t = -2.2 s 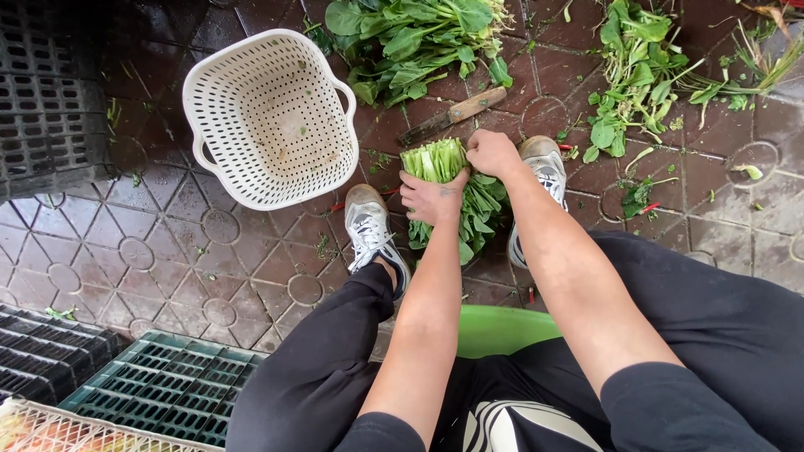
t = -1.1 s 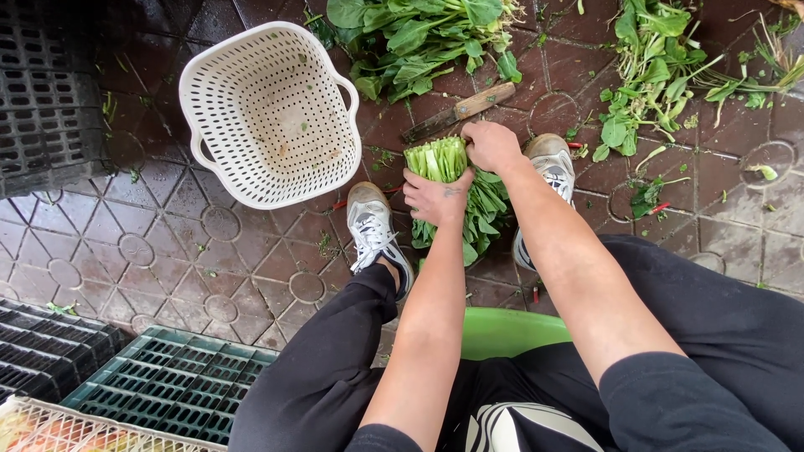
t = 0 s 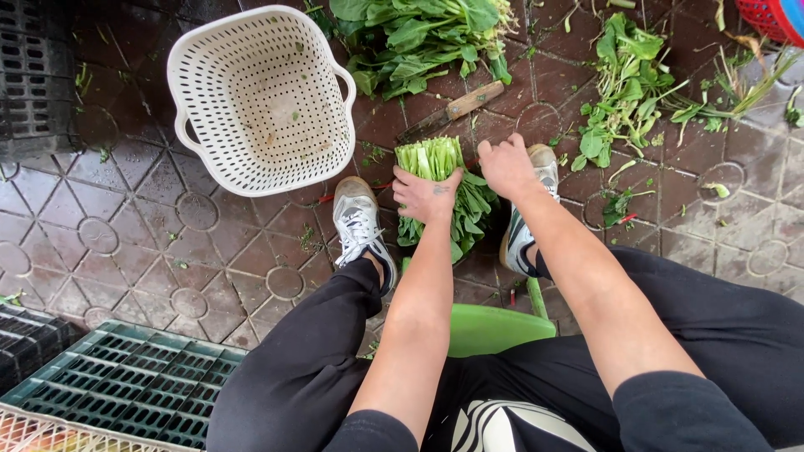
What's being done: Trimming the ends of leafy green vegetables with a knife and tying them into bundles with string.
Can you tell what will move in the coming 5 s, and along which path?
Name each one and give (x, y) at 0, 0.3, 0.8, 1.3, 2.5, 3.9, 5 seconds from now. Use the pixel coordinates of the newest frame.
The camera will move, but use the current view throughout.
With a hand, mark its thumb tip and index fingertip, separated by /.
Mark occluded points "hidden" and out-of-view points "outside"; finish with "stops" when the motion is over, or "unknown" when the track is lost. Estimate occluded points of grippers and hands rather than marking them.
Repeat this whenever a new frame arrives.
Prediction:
red string: hidden hidden (494, 198) hidden (463, 212) hidden hidden
left hand: (461, 172)/(396, 170) (456, 176)/(396, 172) (460, 173)/(399, 173) (441, 172)/(395, 173) (401, 165)/(393, 163) (409, 183)/(404, 168) (399, 171)/(400, 166)
right hand: (480, 162)/(487, 159) (453, 165)/(454, 160) (466, 154)/(467, 148) (435, 180)/(439, 178) (427, 175)/(430, 180) (418, 175)/(428, 177) (411, 192)/(433, 170)

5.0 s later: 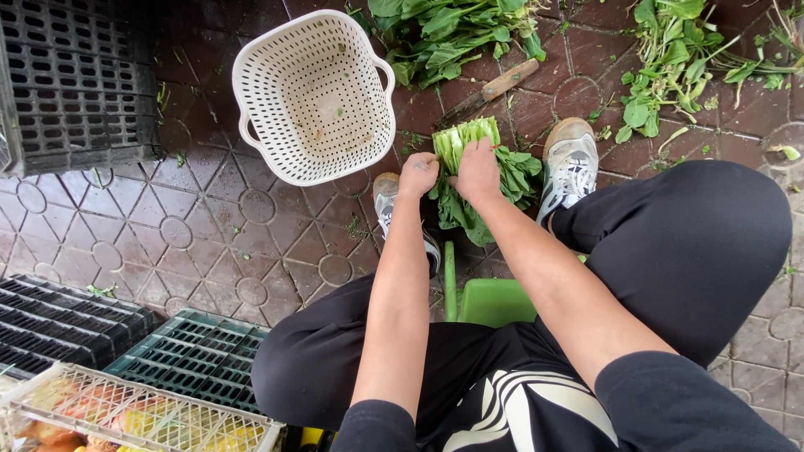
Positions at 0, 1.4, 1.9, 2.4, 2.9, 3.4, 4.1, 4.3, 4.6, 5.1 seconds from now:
bunch of trimmed leafy greens: (480, 178) (482, 175) (486, 168) (485, 165) (484, 164) (486, 168) (476, 180) (476, 180) (479, 181) (504, 155)
red string: hidden hidden (501, 190) (503, 187) (501, 186) (497, 188) (455, 171) (450, 168) (452, 166) (477, 140)
left hand: (437, 163)/(438, 158) (440, 157)/(444, 164) (446, 149)/(445, 162) (445, 147)/(437, 157) (428, 159)/(430, 154) (443, 162)/(442, 165) (462, 181)/(463, 176) (479, 176)/(488, 174) (473, 185)/(474, 180) (468, 181)/(470, 180)
right hand: (450, 180)/(471, 157) (451, 180)/(470, 155) (451, 174)/(472, 152) (450, 173)/(472, 150) (448, 173)/(472, 149) (449, 169)/(470, 151) (460, 159)/(472, 171) (451, 168)/(470, 175) (464, 159)/(473, 164) (481, 178)/(479, 172)

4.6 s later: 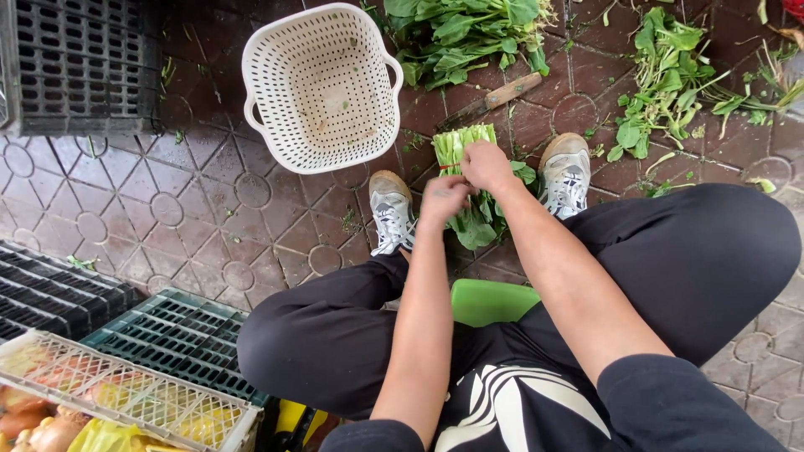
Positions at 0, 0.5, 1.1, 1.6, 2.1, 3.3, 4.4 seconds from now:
bunch of trimmed leafy greens: (477, 183) (503, 160) (508, 153) (514, 157) (513, 152) (510, 151) (458, 115)
red string: (452, 167) (479, 143) (478, 156) (475, 151) (479, 150) (474, 150) (494, 67)
left hand: (471, 187)/(472, 182) (467, 182)/(468, 182) (460, 156)/(467, 127) (463, 150)/(462, 136) (465, 160)/(462, 139) (459, 165)/(456, 135) (581, 213)/(599, 191)
right hand: (464, 162)/(472, 167) (479, 181)/(478, 175) (481, 181)/(479, 179) (478, 181)/(476, 164) (483, 178)/(482, 180) (476, 178)/(477, 175) (514, 107)/(519, 108)

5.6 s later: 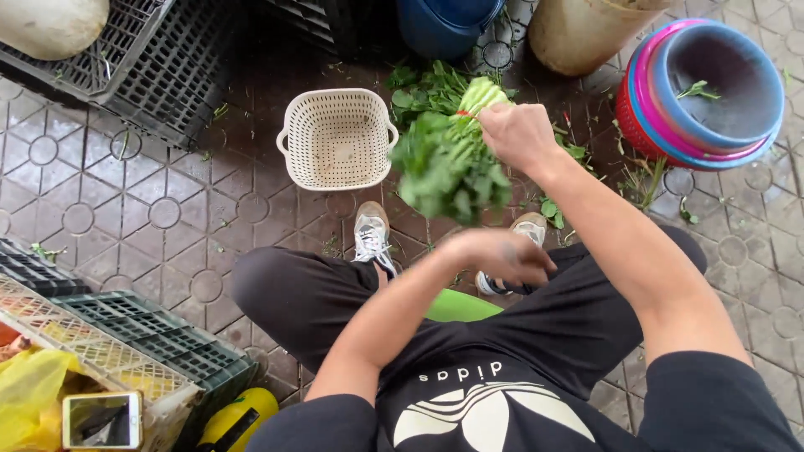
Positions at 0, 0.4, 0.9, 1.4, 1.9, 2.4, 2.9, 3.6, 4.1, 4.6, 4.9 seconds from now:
bunch of trimmed leafy greens: (457, 151) (495, 182) (463, 169) (490, 147) (487, 191) (441, 163) (497, 174) (464, 198) (459, 154) (471, 195) (453, 208)
red string: (466, 114) (477, 173) (462, 143) (463, 159) (465, 175) (473, 176) (475, 180) (447, 182) (442, 169) (458, 178) (467, 183)
left hand: (540, 274)/(549, 260) (483, 123)/(474, 134) (505, 215)/(501, 215) (468, 162)/(458, 172) (484, 104)/(490, 100) (511, 242)/(496, 240) (464, 143)/(460, 144) (429, 158)/(416, 164) (496, 178)/(487, 190) (524, 196)/(529, 193) (457, 183)/(451, 176)
right hand: (485, 127)/(490, 125) (492, 145)/(501, 147) (485, 144)/(492, 146) (481, 150)/(491, 150) (484, 151)/(491, 157) (476, 158)/(485, 162) (475, 156)/(484, 158) (464, 173)/(468, 174) (474, 172)/(480, 174) (504, 200)/(504, 206) (480, 190)/(485, 192)

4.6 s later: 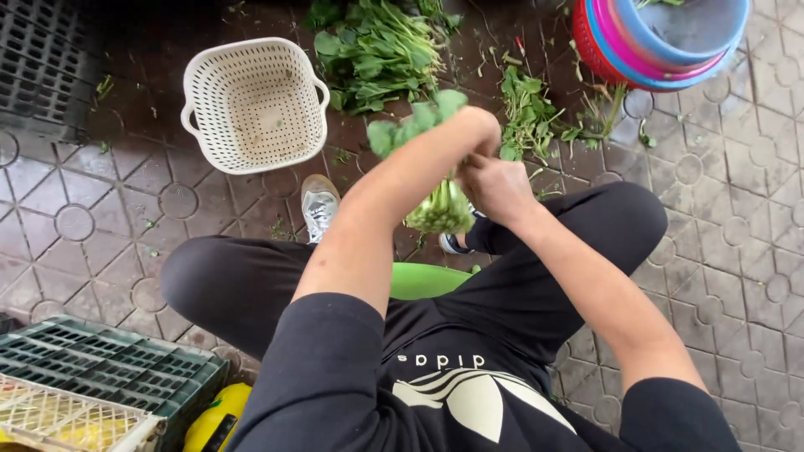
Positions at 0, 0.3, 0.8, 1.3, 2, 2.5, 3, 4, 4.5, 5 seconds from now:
bunch of trimmed leafy greens: (430, 169) (413, 182) (420, 143) (425, 144) (425, 144) (425, 144) (425, 144) (425, 144) (423, 142) (420, 154)
red string: (413, 149) (423, 153) (393, 150) (400, 157) (397, 160) (401, 158) (398, 157) (395, 153) (395, 152) (402, 174)
left hand: (488, 155)/(493, 150) (414, 152)/(407, 142) (409, 189)/(413, 192) (406, 173)/(409, 177) (400, 176)/(402, 182) (403, 176)/(402, 176) (400, 179)/(403, 176) (403, 174)/(402, 180) (389, 170)/(397, 182) (390, 147)/(393, 180)
right hand: (465, 174)/(467, 181) (439, 160)/(445, 161) (399, 160)/(403, 163) (409, 170)/(412, 176) (409, 175)/(410, 185) (408, 180)/(410, 180) (405, 178)/(407, 178) (406, 173)/(406, 171) (405, 173)/(405, 176) (389, 156)/(402, 153)

